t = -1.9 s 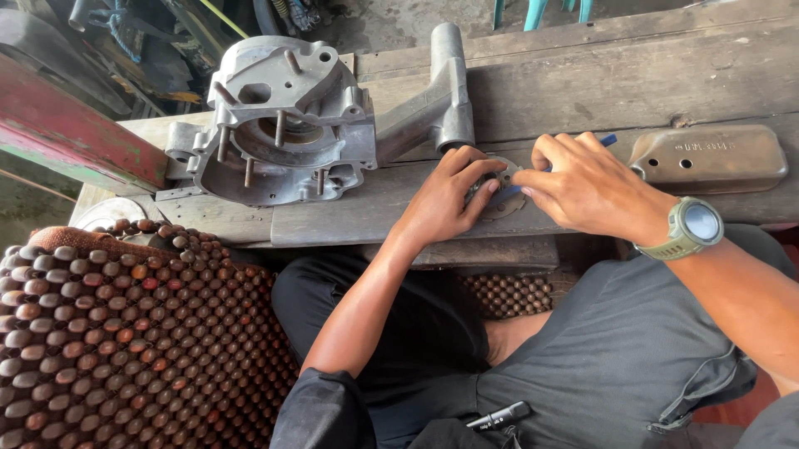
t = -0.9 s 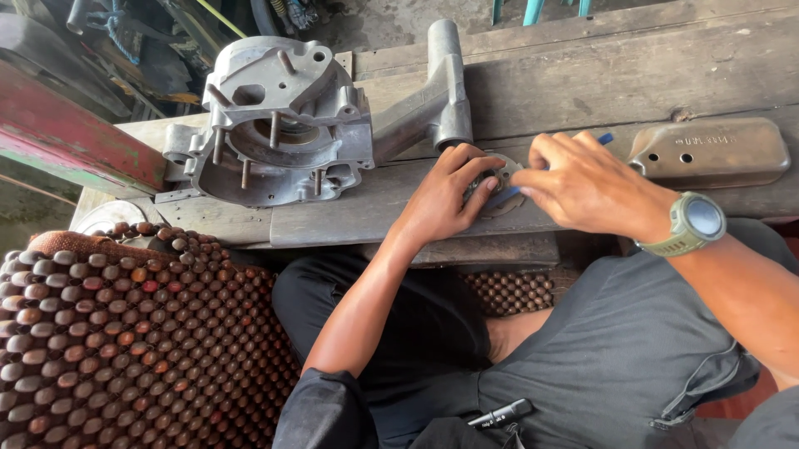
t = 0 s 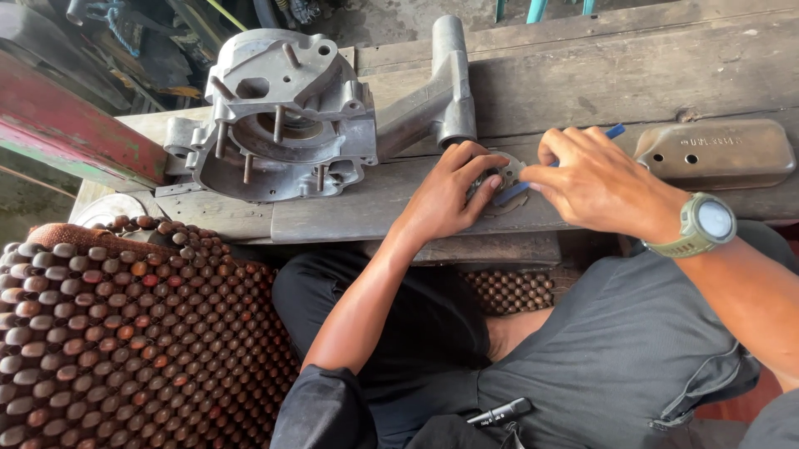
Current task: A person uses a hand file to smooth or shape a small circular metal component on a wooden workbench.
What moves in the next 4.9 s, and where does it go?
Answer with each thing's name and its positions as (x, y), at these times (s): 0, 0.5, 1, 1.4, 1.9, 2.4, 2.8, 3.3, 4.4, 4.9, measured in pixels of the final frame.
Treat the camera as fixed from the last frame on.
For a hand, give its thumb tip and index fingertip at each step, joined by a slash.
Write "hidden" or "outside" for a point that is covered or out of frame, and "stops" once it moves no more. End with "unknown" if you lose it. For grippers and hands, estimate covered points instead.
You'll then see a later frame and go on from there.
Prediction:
blue hand file: (559, 166) (549, 169) (564, 154) (560, 158) (546, 171) (561, 159) (563, 157) (545, 171) (547, 170) (568, 152)
right hand: (537, 180)/(539, 185) (538, 181)/(527, 186) (564, 160)/(544, 172) (562, 163)/(541, 173) (548, 180)/(523, 184) (567, 161)/(543, 173) (570, 161)/(544, 171) (551, 177)/(527, 187) (555, 178)/(527, 185) (579, 157)/(548, 171)

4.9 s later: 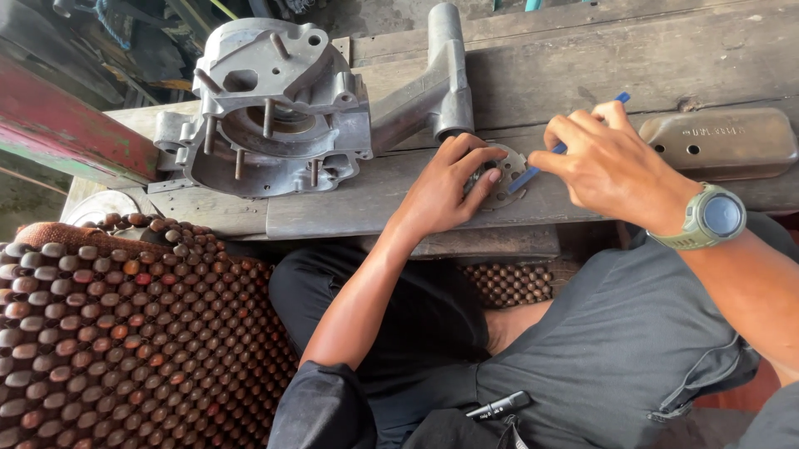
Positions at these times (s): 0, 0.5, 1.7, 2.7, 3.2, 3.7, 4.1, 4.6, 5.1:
blue hand file: (569, 143) (549, 160) (555, 153) (542, 167) (561, 151) (550, 161) (545, 166) (554, 156) (557, 155)
right hand: (580, 149)/(548, 163) (557, 170)/(528, 178) (566, 164)/(537, 170) (540, 178)/(520, 187) (555, 163)/(536, 169) (547, 170)/(526, 179) (543, 175)/(522, 182) (552, 165)/(530, 173) (557, 164)/(530, 171)

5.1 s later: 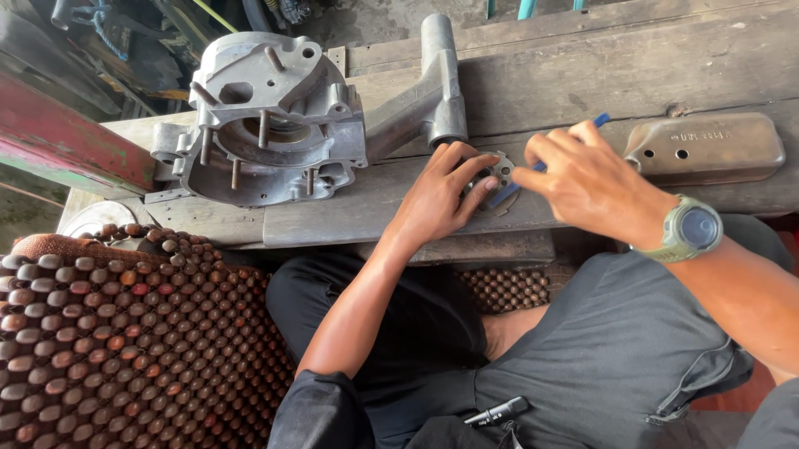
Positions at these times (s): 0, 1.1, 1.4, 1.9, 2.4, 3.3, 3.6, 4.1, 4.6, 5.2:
right hand: (548, 170)/(522, 178) (558, 167)/(531, 172) (560, 168)/(530, 171) (532, 178)/(518, 184) (532, 178)/(517, 179) (532, 178)/(523, 181) (526, 180)/(519, 179) (519, 185)/(514, 185) (523, 182)/(518, 179) (523, 180)/(522, 179)

